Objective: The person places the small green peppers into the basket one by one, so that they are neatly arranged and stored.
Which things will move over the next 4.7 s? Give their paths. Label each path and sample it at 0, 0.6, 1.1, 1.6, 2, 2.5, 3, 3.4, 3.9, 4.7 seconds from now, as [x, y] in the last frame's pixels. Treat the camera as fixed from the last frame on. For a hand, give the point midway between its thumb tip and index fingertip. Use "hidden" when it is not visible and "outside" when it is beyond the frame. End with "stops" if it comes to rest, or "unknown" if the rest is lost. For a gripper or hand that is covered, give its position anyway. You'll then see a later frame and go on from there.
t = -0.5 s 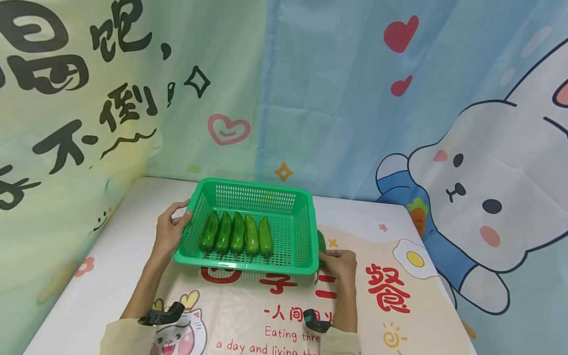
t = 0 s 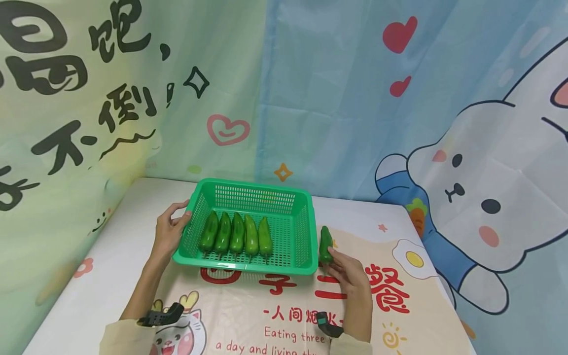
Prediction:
small green pepper: [326, 245] [329, 243] [326, 240] [321, 240] [317, 237] [309, 233] [300, 231] [296, 231] [292, 229] [283, 227]
right hand: [332, 246] [336, 242] [334, 239] [329, 239] [325, 239] [317, 235] [310, 235] [305, 235] [301, 232] [291, 232]

